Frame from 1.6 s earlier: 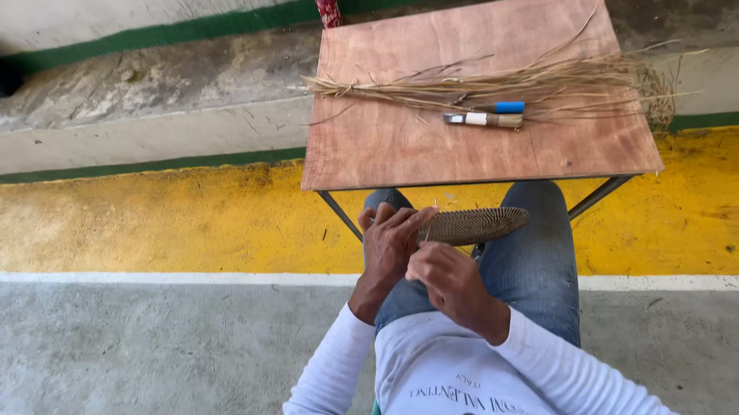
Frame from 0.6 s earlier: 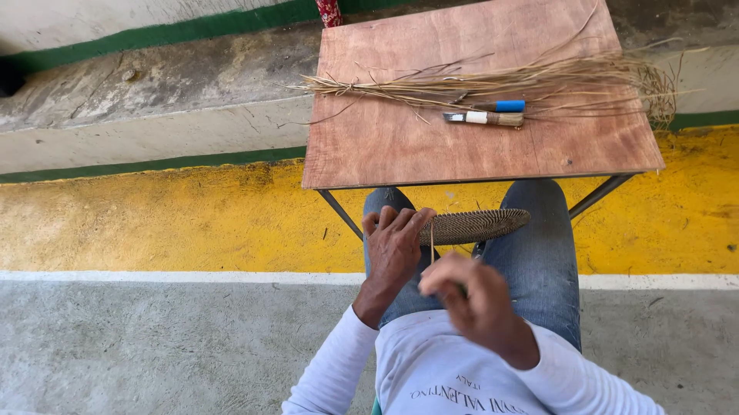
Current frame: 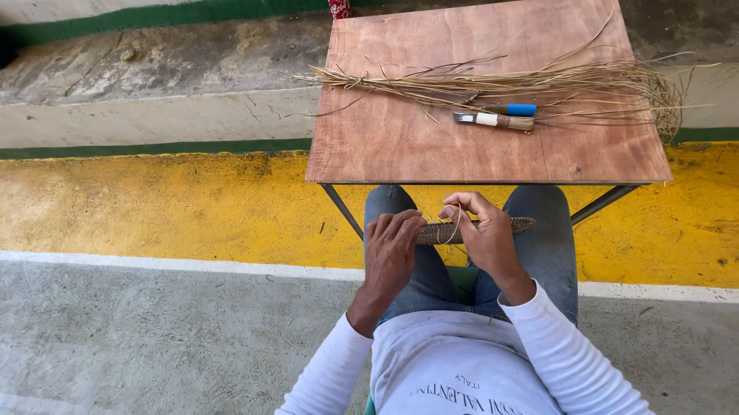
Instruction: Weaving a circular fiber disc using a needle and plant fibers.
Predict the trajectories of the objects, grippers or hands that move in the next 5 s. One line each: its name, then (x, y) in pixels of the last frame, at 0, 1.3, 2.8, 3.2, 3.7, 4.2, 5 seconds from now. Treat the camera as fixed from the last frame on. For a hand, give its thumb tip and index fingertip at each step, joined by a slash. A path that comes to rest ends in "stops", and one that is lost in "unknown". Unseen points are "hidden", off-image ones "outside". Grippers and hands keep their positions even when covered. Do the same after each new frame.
oval woven fiber disc: (453, 232) (450, 228) (457, 231) (446, 250) (448, 264) (444, 262) (440, 265)
small metal nippers: (470, 98) (470, 98) (470, 98) (470, 98) (481, 87) (488, 83) (517, 54)
thin weaving fiber strand: (455, 224) (451, 203) (425, 257) (382, 242) (413, 193) (415, 182) (410, 173)
left hand: (419, 231)/(421, 220) (419, 223)/(422, 214) (423, 229)/(432, 215) (385, 235)/(403, 226) (405, 224)/(415, 218) (395, 210)/(402, 198) (365, 201)/(377, 192)
right hand: (447, 207)/(448, 203) (433, 236)/(436, 228) (408, 321)/(404, 315) (492, 123)/(494, 114) (497, 80)/(496, 77) (501, 82)/(506, 82) (532, 23)/(529, 22)

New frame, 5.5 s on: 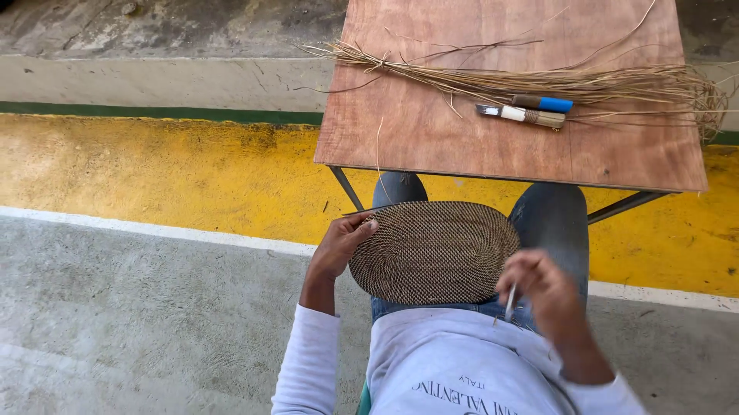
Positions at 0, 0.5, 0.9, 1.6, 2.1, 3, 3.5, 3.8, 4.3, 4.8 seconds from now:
small metal nippers: (510, 302) (488, 283) (468, 238) (462, 235) (461, 237) (455, 229) (452, 215) stops
thin weaving fiber strand: (378, 156) (501, 184) (527, 158) (510, 151) (512, 155) (512, 148) (497, 166) (517, 153) (512, 150) (519, 151)
left hand: (376, 224)/(385, 217) (426, 218)/(432, 199) (446, 198)/(445, 191) (436, 197)/(433, 189) (438, 196)/(436, 191) (432, 177)/(424, 189) (426, 179)/(436, 180) (428, 179)/(436, 179) (427, 181)/(430, 180) (427, 181)/(430, 182)
right hand: (516, 269)/(507, 269) (477, 279)/(474, 282) (459, 236)/(453, 241) (459, 225)/(449, 238) (453, 233)/(445, 238) (447, 219)/(443, 230) (438, 211)/(435, 210) (439, 208)/(436, 209) (437, 207)/(435, 204) (441, 211)/(444, 208)

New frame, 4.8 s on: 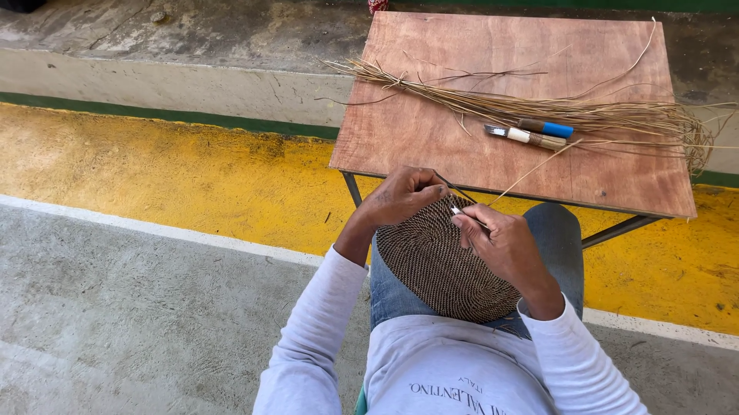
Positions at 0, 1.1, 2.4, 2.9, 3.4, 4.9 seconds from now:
left hand: (445, 191)/(445, 193) (440, 191)/(443, 193) (441, 206)/(442, 194) (442, 205)/(444, 197) (434, 194)/(441, 193) (439, 194)/(436, 195)

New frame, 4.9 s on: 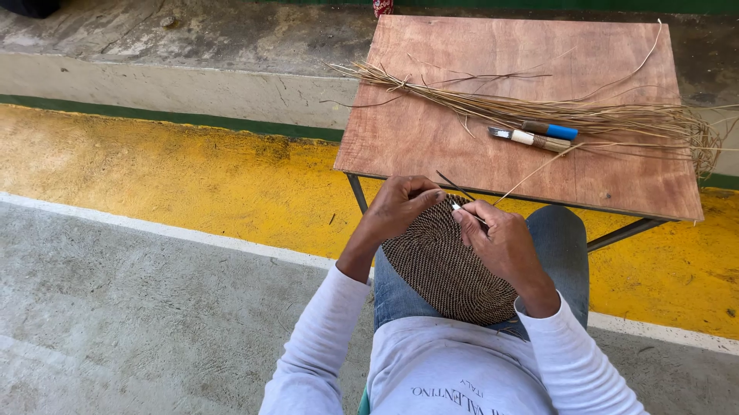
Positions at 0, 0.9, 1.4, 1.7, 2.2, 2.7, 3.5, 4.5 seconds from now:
small metal nippers: (466, 216) (466, 220) (461, 219) (460, 214) (459, 213) (458, 211) (460, 262) (451, 257)
thin weaving fiber strand: (536, 171) (540, 171) (543, 169) (544, 170) (543, 170) (539, 169) (500, 165) (499, 165)
left hand: (442, 195)/(440, 197) (440, 182)/(438, 195) (440, 183)/(439, 195) (441, 184)/(438, 196) (442, 187)/(436, 195) (441, 193)/(440, 194) (430, 206)/(426, 205) (437, 234)/(419, 187)
right hand: (454, 214)/(456, 215) (451, 219)/(454, 223) (447, 218)/(449, 221) (447, 215)/(448, 214) (447, 212)/(448, 215) (445, 206)/(450, 218) (450, 262)/(450, 270) (447, 253)/(442, 262)

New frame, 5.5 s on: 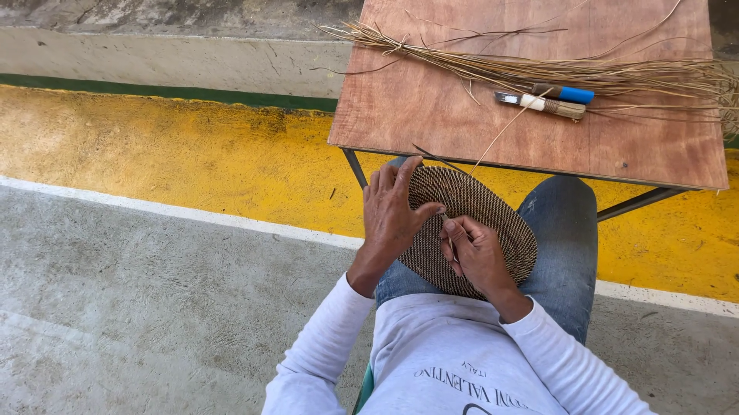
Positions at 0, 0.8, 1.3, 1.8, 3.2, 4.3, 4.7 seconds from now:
small metal nippers: (449, 232) (520, 235) (463, 234) (462, 233) (473, 232) (458, 233) (583, 214)
thin weaving fiber strand: (501, 131) (445, 120) (462, 126) (462, 125) (459, 124) (459, 124) hidden
left hand: (442, 210)/(416, 157) (400, 189)/(389, 184) (409, 190)/(398, 186) (409, 191)/(398, 185) (408, 191)/(398, 186) (407, 193)/(395, 187) (389, 192)/(387, 190)
right hand: (449, 223)/(440, 239) (515, 238)/(510, 236) (453, 237)/(453, 246) (455, 233)/(451, 239) (485, 227)/(469, 238) (451, 226)/(450, 242) (564, 219)/(566, 214)

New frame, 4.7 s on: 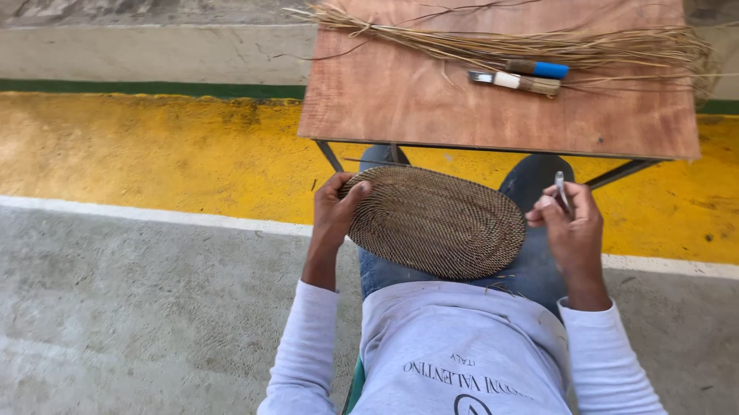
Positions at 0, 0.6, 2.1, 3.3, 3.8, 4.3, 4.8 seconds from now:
oval woven fiber disc: (433, 222) (439, 212) (443, 183) (432, 149) (447, 214) (443, 214) (445, 220)
small metal nippers: (562, 194) (552, 195) (521, 189) (565, 185) (553, 206) (560, 211) (533, 234)
left hand: (366, 184)/(365, 181) (347, 195)/(332, 192) (401, 134)/(405, 133) (386, 172)/(382, 155) (396, 245)/(390, 243) (519, 201)/(522, 196) (513, 203)/(518, 202)
right hand: (544, 200)/(545, 194) (527, 200)/(529, 193) (495, 197)/(501, 188) (536, 187)/(537, 182) (527, 217)/(531, 202) (549, 222)/(547, 223) (519, 231)/(516, 241)

